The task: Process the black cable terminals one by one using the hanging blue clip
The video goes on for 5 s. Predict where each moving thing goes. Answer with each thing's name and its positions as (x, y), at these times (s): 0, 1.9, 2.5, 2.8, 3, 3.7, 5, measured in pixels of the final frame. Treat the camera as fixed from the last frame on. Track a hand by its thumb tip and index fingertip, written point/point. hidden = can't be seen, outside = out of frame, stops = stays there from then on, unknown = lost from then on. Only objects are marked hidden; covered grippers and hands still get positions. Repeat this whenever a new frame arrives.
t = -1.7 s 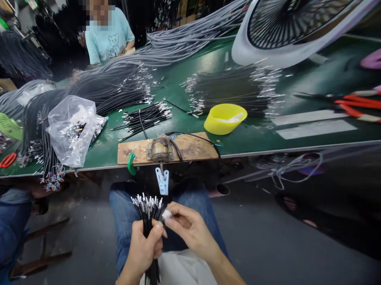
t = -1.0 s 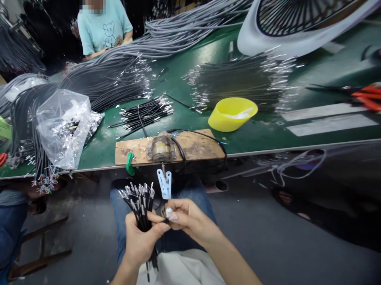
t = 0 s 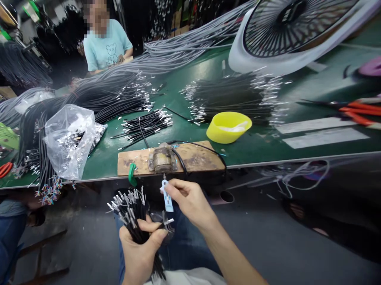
bundle of black cables with silver tips: (136, 226) (158, 232) (154, 226) (153, 229) (150, 233) (148, 231) (142, 219)
right hand: (164, 185)/(163, 196) (157, 249)/(159, 235) (160, 239)/(166, 241) (160, 231)/(167, 241) (173, 229)/(168, 239) (170, 217)/(171, 227) (172, 181)/(161, 192)

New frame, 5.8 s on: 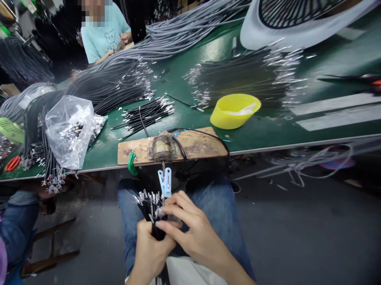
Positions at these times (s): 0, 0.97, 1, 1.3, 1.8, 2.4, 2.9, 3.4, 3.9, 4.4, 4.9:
bundle of black cables with silver tips: (154, 226) (155, 225) (154, 224) (151, 218) (142, 214) (142, 207) (152, 221) (150, 223) (153, 227) (149, 223) (138, 214)
left hand: (177, 228)/(180, 240) (173, 224)/(172, 237) (174, 224)/(171, 237) (170, 219)/(173, 230) (171, 225)/(167, 225) (169, 210)/(169, 213) (169, 217)/(180, 229) (166, 218)/(172, 231) (173, 224)/(174, 239) (175, 226)/(176, 232) (167, 219)/(166, 221)
right hand: (161, 217)/(160, 219) (172, 213)/(176, 224) (172, 212)/(176, 224) (172, 210)/(173, 218) (174, 175)/(168, 187) (179, 173)/(164, 185) (162, 213)/(162, 216) (168, 207)/(165, 214) (173, 217)/(172, 223) (174, 214)/(171, 220) (171, 171)/(159, 178)

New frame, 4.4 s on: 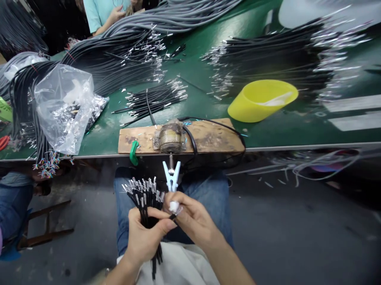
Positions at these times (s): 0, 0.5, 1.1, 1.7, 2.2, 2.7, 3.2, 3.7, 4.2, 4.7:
bundle of black cables with silver tips: (148, 215) (136, 206) (141, 198) (141, 206) (143, 206) (145, 207) (144, 211) (146, 211) (138, 205) (141, 195)
left hand: (174, 219)/(174, 224) (167, 212)/(166, 214) (169, 201)/(169, 205) (164, 207)/(160, 201) unknown
right hand: (177, 209)/(171, 213) (178, 163)/(163, 170) (182, 166)/(165, 169) (166, 202)/(163, 200) unknown

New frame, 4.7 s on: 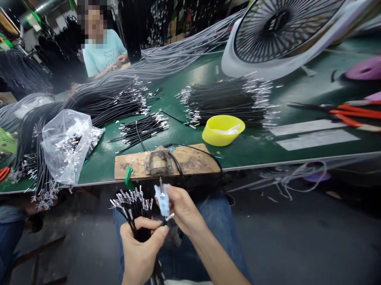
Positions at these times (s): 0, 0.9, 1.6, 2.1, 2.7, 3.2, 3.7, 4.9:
bundle of black cables with silver tips: (139, 223) (147, 243) (152, 244) (150, 238) (137, 231) (139, 222) (139, 225) hidden
left hand: (164, 226)/(165, 231) (167, 242)/(167, 248) (168, 239)/(173, 257) (171, 240)/(175, 250) (165, 238)/(165, 242) (163, 225)/(164, 231) (166, 230)/(166, 235) unknown
right hand: (164, 183)/(162, 200) (165, 229)/(167, 244) (170, 231)/(171, 241) (176, 232)/(174, 239) (165, 186)/(157, 199) (153, 185)/(168, 197) (181, 183)/(180, 205) unknown

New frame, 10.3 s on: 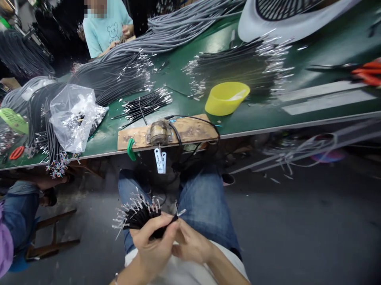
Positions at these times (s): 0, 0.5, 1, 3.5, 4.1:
bundle of black cables with silver tips: (149, 223) (158, 212) (153, 223) (137, 201) (149, 217)
left hand: (173, 222)/(174, 218) (168, 206)/(165, 205) (174, 258)/(178, 232) (147, 199)/(151, 206) (157, 205)/(154, 209)
right hand: (165, 248)/(154, 229) (158, 233)/(161, 235) (164, 242)/(165, 240) (136, 209)/(132, 199) (159, 225)/(155, 229)

